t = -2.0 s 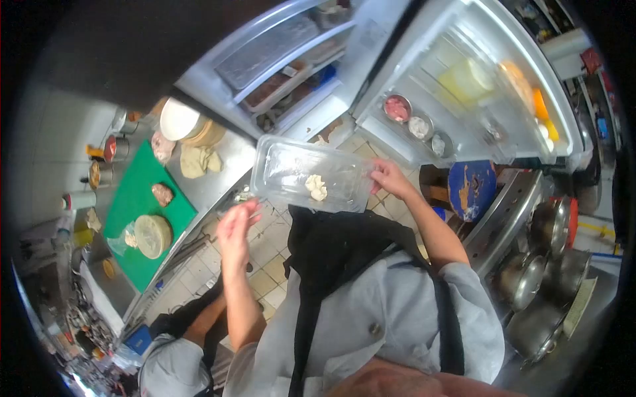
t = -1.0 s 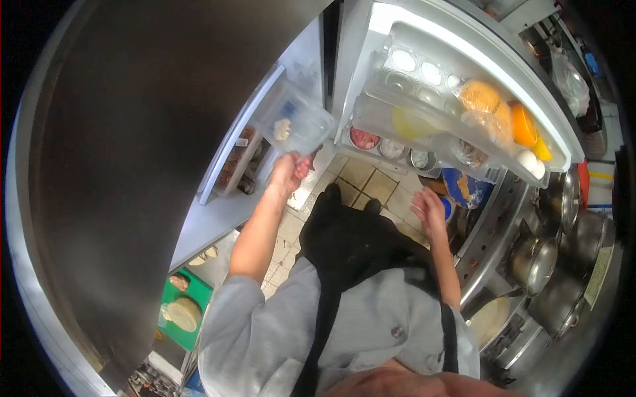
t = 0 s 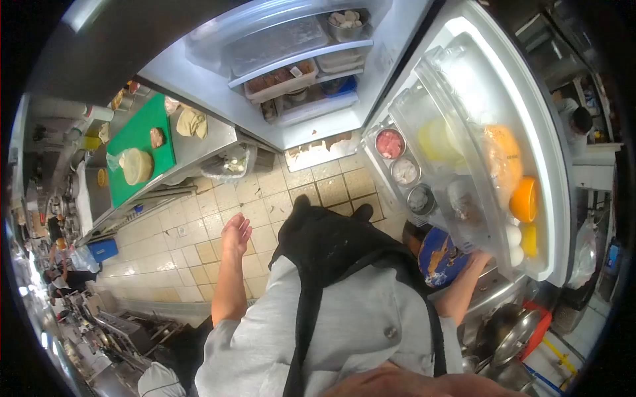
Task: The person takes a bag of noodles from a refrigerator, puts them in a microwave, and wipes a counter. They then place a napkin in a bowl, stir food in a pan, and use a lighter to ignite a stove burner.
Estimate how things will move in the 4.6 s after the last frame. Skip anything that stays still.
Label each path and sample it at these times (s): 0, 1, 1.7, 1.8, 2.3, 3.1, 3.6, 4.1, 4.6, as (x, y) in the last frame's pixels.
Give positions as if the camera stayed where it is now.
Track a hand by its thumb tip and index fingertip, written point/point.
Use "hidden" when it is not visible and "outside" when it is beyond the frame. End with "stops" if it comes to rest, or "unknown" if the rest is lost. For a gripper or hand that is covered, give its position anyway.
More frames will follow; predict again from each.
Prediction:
dark steel refrigerator door with white lining: (472, 159) (343, 127) (308, 87) stops
refrigerator door with bar handle and cardboard lining: hidden hidden (522, 104) (522, 104) (523, 74) (557, 166) (546, 160) (539, 163) (551, 153)
left hand: (237, 215)/(239, 213) (219, 197)/(223, 195) (254, 221)/(254, 220) (265, 225)/(265, 224) (344, 151)/(341, 149) (476, 115)/(471, 112) (495, 37)/(494, 26) (484, 33)/(482, 21) (518, 76)/(513, 77)
right hand: (499, 220)/(496, 214) (376, 214)/(377, 205) (560, 125)/(559, 117) (566, 109)/(563, 102) (563, 92)/(546, 80) (577, 200)/(580, 203) (576, 211)/(576, 214) (566, 231)/(565, 236) (574, 206)/(573, 207)

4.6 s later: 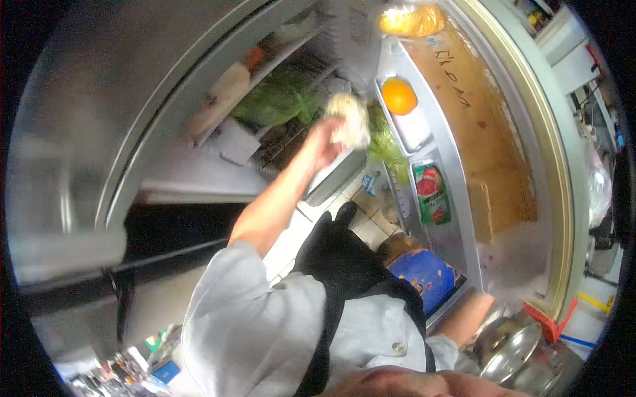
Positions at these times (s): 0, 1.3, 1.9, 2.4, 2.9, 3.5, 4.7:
bag of noodles: (347, 121) (198, 373) outside outside outside outside outside
left hand: (338, 117)/(343, 113) (196, 377)/(197, 370) outside outside outside outside outside
right hand: (519, 249)/(523, 239) (210, 317)/(211, 310) (200, 346)/(202, 343) (197, 351)/(200, 349) (181, 375)/(182, 372) (166, 374)/(168, 374) (162, 382)/(163, 381)

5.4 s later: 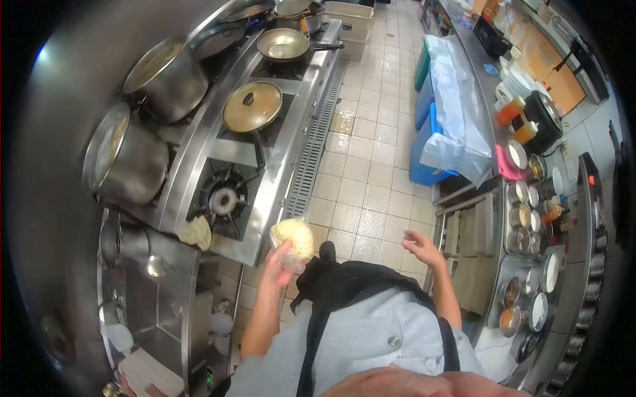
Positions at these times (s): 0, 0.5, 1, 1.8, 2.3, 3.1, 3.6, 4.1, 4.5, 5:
bag of noodles: (293, 242) (364, 99) (364, 66) (429, 6) (465, 29) (467, 40) (471, 39) (476, 22) (476, 22) (485, 17)
black microwave door: hidden hidden hidden hidden (482, 31) (482, 31) (482, 31) (481, 27) (472, 23) (474, 22)
left hand: (288, 240)/(296, 232) (350, 112)/(354, 111) (355, 70)/(352, 75) (427, 22)/(428, 28) (452, 10)/(452, 17) (485, 41)/(486, 48) (480, 23)/(482, 23) (483, 21)/(485, 20) (469, 14)/(473, 14) (472, 16)/(475, 16)
right hand: (405, 239)/(407, 228) (450, 196)/(446, 197) (437, 86)/(434, 89) (435, 31)/(435, 37) (465, 45)/(464, 48) (466, 45)/(468, 51) (471, 45)/(472, 51) (476, 33)/(479, 39) (477, 33)/(481, 39) (478, 32)/(484, 37)

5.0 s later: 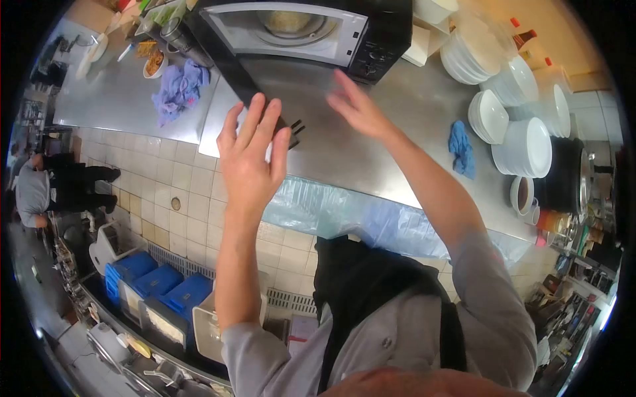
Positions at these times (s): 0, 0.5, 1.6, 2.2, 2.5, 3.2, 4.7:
black microwave door: (237, 77) (282, 37) (290, 42) stops
blue cloth: (461, 149) (461, 149) (461, 149) (466, 157) (486, 199) (484, 183) (484, 183)
round white plate: (537, 147) (537, 147) (537, 147) (537, 147) (537, 147) (527, 138) (430, 157)
left hand: (279, 130)/(273, 101) (349, 32)/(342, 31) (363, 64)/(371, 70) (477, 172)/(479, 155) (494, 210)/(501, 199) (526, 136)/(515, 114) (415, 145)/(408, 136)
right hand: (329, 98)/(338, 70) (467, 199)/(473, 187) (435, 271)/(442, 263) (450, 281)/(454, 273) (445, 287)/(446, 281) (447, 284)/(446, 281) (504, 205)/(514, 199)

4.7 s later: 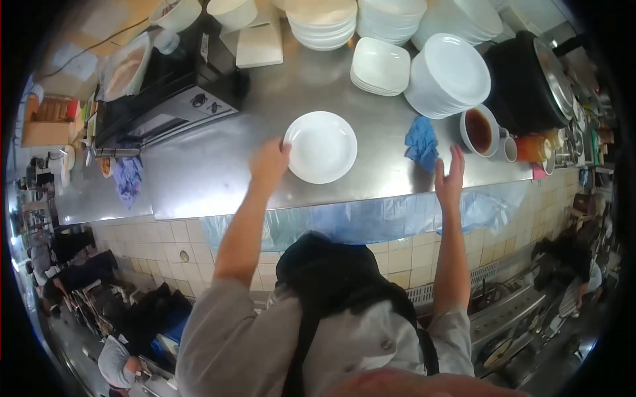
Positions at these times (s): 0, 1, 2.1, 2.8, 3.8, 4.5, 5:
white paper napkin: (259, 45) (267, 43) (317, 128) (330, 142) (330, 142) hidden hidden
white dish: hidden hidden hidden hidden hidden (315, 142) (366, 234)
left hand: (285, 147)/(279, 141) (262, 50)/(267, 38) (319, 159)/(327, 154) (403, 63)/(413, 52) unknown
right hand: (441, 159)/(452, 145) (422, 146)/(432, 134) (423, 146)/(433, 136) (428, 147)/(440, 136) unknown

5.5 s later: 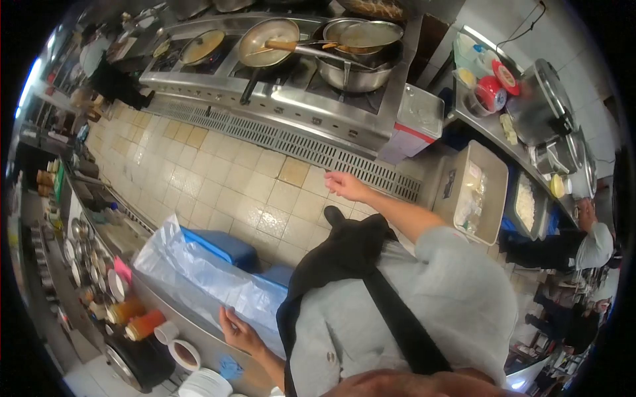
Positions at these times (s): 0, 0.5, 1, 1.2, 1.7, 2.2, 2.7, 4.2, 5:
mesh skimmer with wooden handle: (370, 36) (370, 36) (363, 33) (369, 36) (350, 25) outside outside (367, 4) (373, 5)
left hand: (228, 310)/(220, 304) (221, 117)/(215, 108) (255, 52)/(254, 37) (260, 53)/(261, 49) (244, 33)/(243, 32) (285, 15)/(282, 12) (209, 37)/(205, 33) (199, 180)/(191, 179) (198, 176)/(192, 177)
right hand: (328, 179)/(326, 174) (329, 124)/(326, 122) (283, 86)/(286, 81) (281, 89)/(285, 84) (273, 72)/(278, 69) (292, 10)/(304, 5) (374, 15)/(378, 15) (350, 6)/(346, 7) (355, 10)/(349, 14)

